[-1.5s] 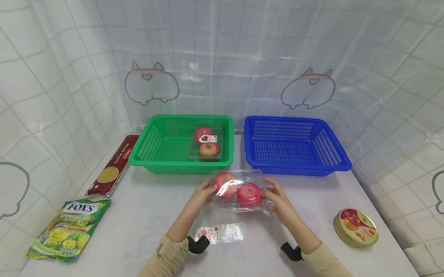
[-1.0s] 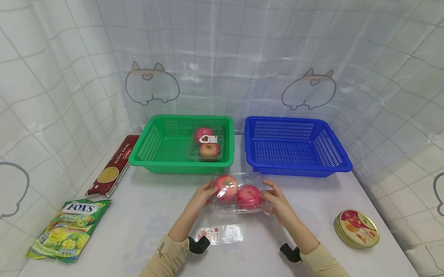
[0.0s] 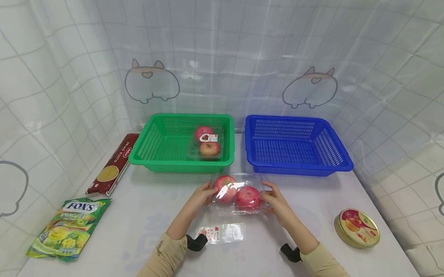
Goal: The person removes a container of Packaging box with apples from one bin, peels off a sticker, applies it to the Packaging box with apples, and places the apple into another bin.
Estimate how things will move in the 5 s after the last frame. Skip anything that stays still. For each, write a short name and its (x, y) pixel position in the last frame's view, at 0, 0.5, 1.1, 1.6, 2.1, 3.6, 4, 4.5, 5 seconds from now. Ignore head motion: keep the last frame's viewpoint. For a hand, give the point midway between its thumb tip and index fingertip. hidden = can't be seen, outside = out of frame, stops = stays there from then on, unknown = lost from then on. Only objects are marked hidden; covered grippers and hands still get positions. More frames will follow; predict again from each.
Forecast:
white fruit label sticker: (209, 234) (209, 234) (209, 234) (215, 243) (219, 237) (237, 196) (236, 190) stops
left hand: (207, 187) (201, 212) (200, 238) (211, 238) (206, 233) (203, 198) (225, 188) (228, 192) (228, 194)
right hand: (257, 191) (262, 182) (238, 193) (210, 234) (212, 235) (238, 191) (241, 185) (235, 191) (234, 192)

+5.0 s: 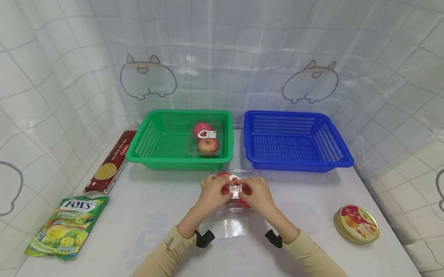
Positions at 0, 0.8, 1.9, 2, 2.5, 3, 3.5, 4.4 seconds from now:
clear plastic box of two red apples: (234, 191) (234, 191) (234, 191) (234, 191) (235, 191) (235, 191) (236, 191) (247, 187)
white fruit label sticker: (235, 187) (235, 188) (235, 188) (235, 188) (234, 188) (235, 188) (235, 188) (252, 183)
left hand: (227, 191) (228, 193) (213, 177) (211, 177) (210, 178) (211, 177) (210, 175) (215, 178)
right hand: (232, 190) (232, 191) (254, 176) unknown

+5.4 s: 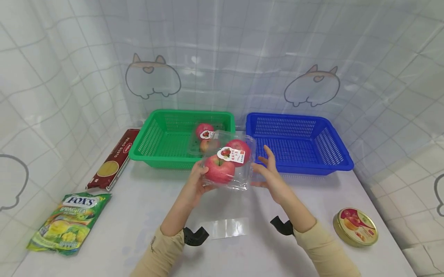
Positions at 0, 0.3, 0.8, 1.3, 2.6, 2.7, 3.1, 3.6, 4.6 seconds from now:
clear plastic box of two red apples: (228, 160) (219, 154) (207, 145) (192, 135) (167, 136) (168, 137) stops
white fruit label sticker: (232, 155) (222, 150) (209, 140) (195, 129) (168, 129) (169, 130) (167, 133) (169, 136) (169, 136)
left hand: (201, 165) (193, 161) (178, 152) (143, 150) unknown
right hand: (253, 155) (235, 159) (221, 149) (206, 137) (174, 134) (174, 134) (173, 135) (177, 139) (181, 131)

